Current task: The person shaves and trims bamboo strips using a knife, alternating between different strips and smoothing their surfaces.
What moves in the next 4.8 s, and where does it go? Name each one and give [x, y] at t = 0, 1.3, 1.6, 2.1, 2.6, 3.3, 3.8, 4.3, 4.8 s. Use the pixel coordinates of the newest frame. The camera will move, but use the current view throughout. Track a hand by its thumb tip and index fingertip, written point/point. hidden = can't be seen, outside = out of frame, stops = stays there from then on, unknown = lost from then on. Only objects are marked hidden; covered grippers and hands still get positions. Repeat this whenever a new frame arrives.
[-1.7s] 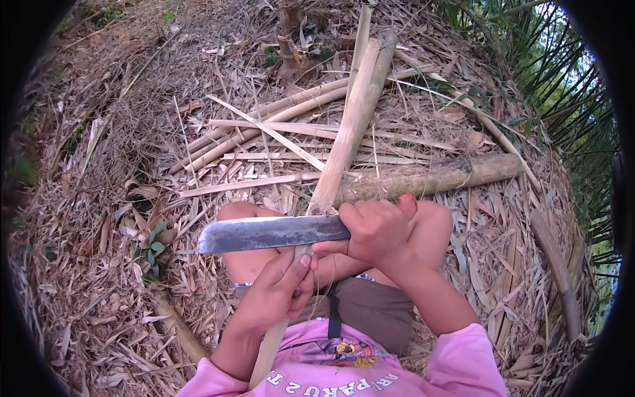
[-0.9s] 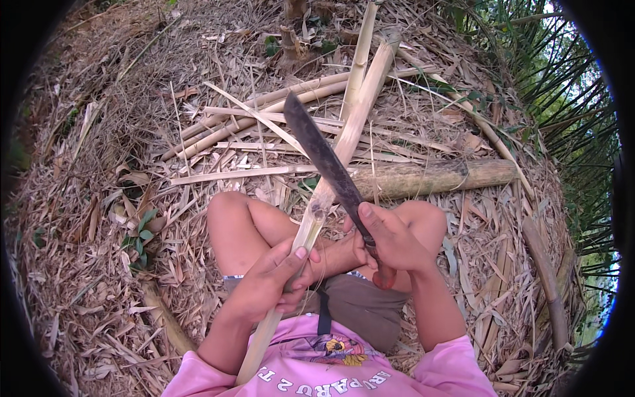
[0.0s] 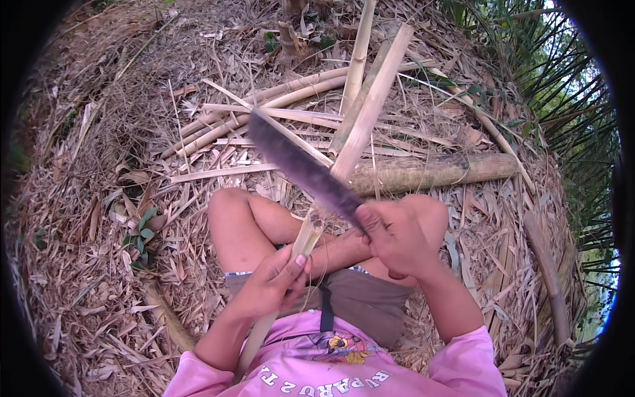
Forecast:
machete with reddish handle: [325, 189] [331, 210] [360, 207] [325, 225] [316, 234] [353, 215] [329, 225] [376, 194] [305, 244]
long pale bamboo strip: [316, 218] [329, 235] [330, 239] [332, 241] [331, 236] [323, 228] [326, 228] [322, 226] [327, 218]
left hand: [301, 256]/[307, 270] [307, 270]/[309, 278] [322, 286]/[306, 283] [325, 287]/[305, 282] [325, 287]/[305, 285] [320, 286]/[306, 282] [322, 286]/[306, 286] [320, 284]/[304, 280] [321, 270]/[325, 274]
right hand: [360, 209]/[362, 228] [352, 247]/[360, 249] [370, 246]/[372, 252] [357, 252]/[364, 261] [353, 256]/[360, 256] [365, 252]/[364, 259] [367, 246]/[370, 259] [388, 231]/[370, 257] [329, 265]/[356, 235]

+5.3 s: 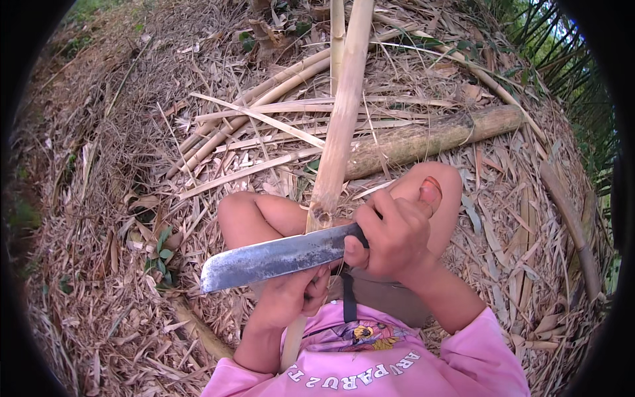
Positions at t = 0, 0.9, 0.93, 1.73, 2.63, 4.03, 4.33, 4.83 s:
machete with reddish handle: [310, 250] [299, 252] [301, 252] [316, 228] [304, 228] [307, 185] [313, 180] [313, 200]
long pale bamboo strip: [321, 210] [324, 205] [325, 205] [323, 197] [318, 193] [325, 203] [326, 205] [332, 205]
left hand: [317, 253]/[318, 273] [317, 252]/[319, 272] [317, 253]/[320, 272] [319, 243]/[321, 271] [309, 234]/[318, 251] [315, 255]/[323, 276] [319, 256]/[327, 276] [325, 255]/[333, 274]
right hand: [340, 233]/[367, 220] [347, 226]/[357, 228] [348, 226]/[359, 228] [359, 205]/[369, 205] [338, 230]/[373, 217] [364, 199]/[376, 227] [366, 199]/[377, 226] [360, 210]/[366, 227]

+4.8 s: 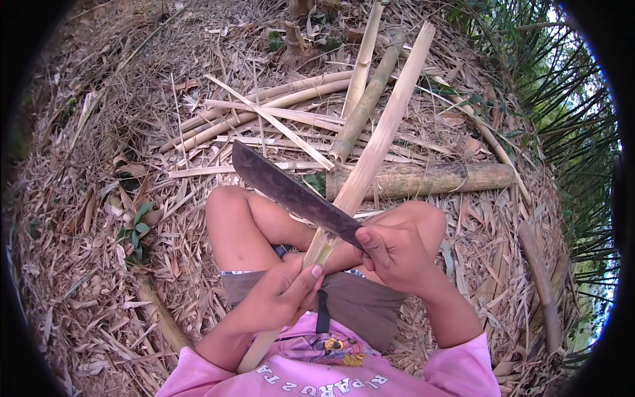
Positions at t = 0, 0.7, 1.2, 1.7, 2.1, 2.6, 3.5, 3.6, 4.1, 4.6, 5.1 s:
machete with reddish handle: [319, 211] [307, 233] [299, 239] [327, 214] [327, 228] [300, 234] [329, 229] [317, 239] [300, 249] [288, 252] [461, 153]
long pale bamboo strip: [335, 220] [334, 217] [333, 221] [323, 216] [331, 212] [328, 216] [335, 214] [333, 220] [329, 230] [322, 230] [294, 236]
left hand: [320, 265]/[323, 285] [319, 262]/[323, 275] [318, 271]/[319, 266] [305, 271]/[308, 280] [309, 260]/[319, 279] [313, 260]/[321, 276] [308, 262]/[321, 252] [310, 263]/[321, 252] [309, 273]/[315, 272] [305, 279]/[308, 263] [278, 281]/[285, 273]
right hand: [364, 229]/[361, 247] [322, 259]/[357, 240] [317, 266]/[353, 241] [359, 216]/[396, 215] [347, 242]/[380, 232] [311, 252]/[360, 240] [353, 251]/[376, 242] [337, 259]/[369, 246] [309, 269]/[355, 251] [298, 271]/[346, 249] [463, 169]/[456, 197]

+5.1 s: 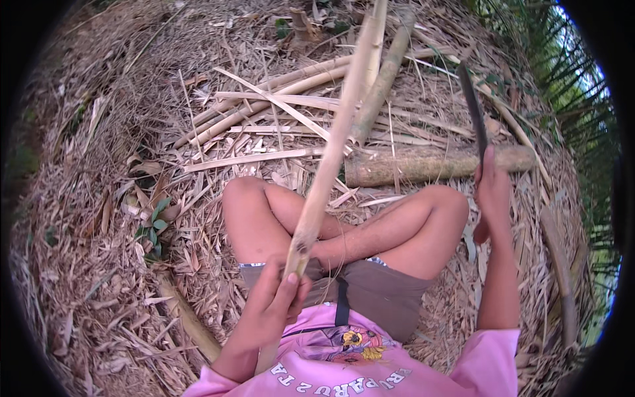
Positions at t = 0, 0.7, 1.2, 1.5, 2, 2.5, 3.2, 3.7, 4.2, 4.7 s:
machete with reddish handle: [479, 134] [377, 228] [419, 253] [374, 238] [360, 234] [370, 185] [388, 151] [362, 143] [339, 155] [447, 48]
long pale bamboo strip: [308, 228] [354, 177] [371, 161] [381, 165] [368, 195] [360, 182] [350, 172] [340, 183] [327, 193] [352, 210]
left hand: [293, 275]/[299, 266] [319, 238]/[326, 239] [326, 239]/[337, 249] [339, 242]/[342, 261] [326, 255]/[337, 272] [314, 258]/[325, 274] [310, 259]/[323, 271] [295, 263]/[315, 283] [288, 275]/[298, 290] [302, 281]/[312, 301]
right hand: [482, 150]/[475, 180] [387, 248]/[387, 243] [324, 270]/[358, 239] [346, 254]/[381, 232] [368, 236]/[410, 224] [377, 199]/[410, 192] [385, 186]/[419, 185] [375, 146]/[418, 129] [362, 147]/[409, 136] [453, 60]/[454, 97]

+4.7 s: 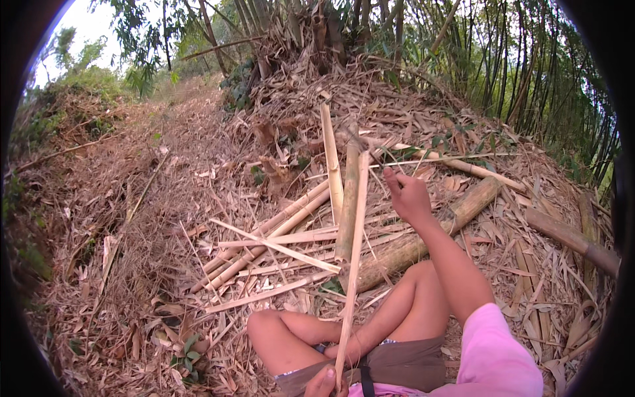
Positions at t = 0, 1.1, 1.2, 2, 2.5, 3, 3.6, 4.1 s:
machete with reddish handle: [379, 162] [331, 337] [354, 248] [354, 204] [331, 219] [322, 255] [355, 215] [368, 249]
long pale bamboo strip: [349, 308] [331, 310] [340, 317] [337, 306] [325, 304] [315, 326] [305, 317] [289, 294]
left hand: [327, 365]/[340, 378] [348, 371]/[341, 378] [351, 370]/[340, 379] [342, 354]/[342, 362] [330, 340]/[333, 355] [326, 367]/[323, 380] [317, 368]/[317, 387] [292, 324]/[307, 327]
right hand: [384, 170]/[399, 194] [340, 321]/[364, 299] [356, 276]/[378, 267] [345, 221]/[367, 215] [336, 229]/[354, 226] [329, 256]/[342, 248] [360, 220]/[363, 233] [360, 255]/[356, 270]

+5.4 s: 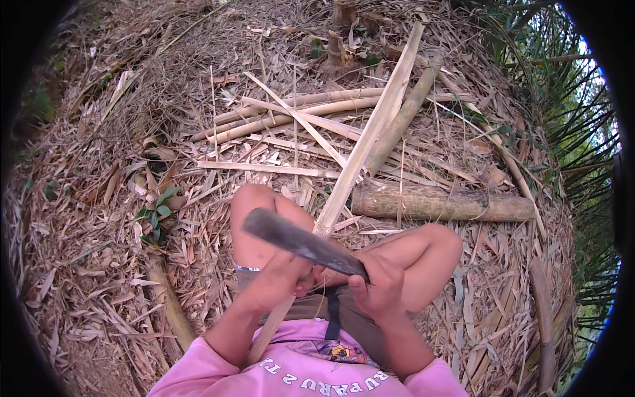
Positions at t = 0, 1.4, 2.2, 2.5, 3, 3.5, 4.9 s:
machete with reddish handle: [325, 255] [328, 232] [361, 205] [340, 233] [334, 234] [429, 147] [344, 200]
long pale bamboo strip: [323, 226] [342, 215] [346, 210] [349, 217] [356, 220] [354, 251] [347, 204]
left hand: [314, 251]/[322, 265] [329, 243]/[341, 255] [328, 250]/[335, 267] [330, 250]/[345, 253] [321, 275]/[333, 276] [317, 303]/[320, 304] [323, 250]/[333, 262]
right hand: [348, 277]/[356, 260] [352, 240]/[388, 235] [390, 202]/[416, 204] [361, 242]/[394, 240] [368, 221]/[394, 223] [420, 166]/[433, 179] [356, 218]/[385, 223]

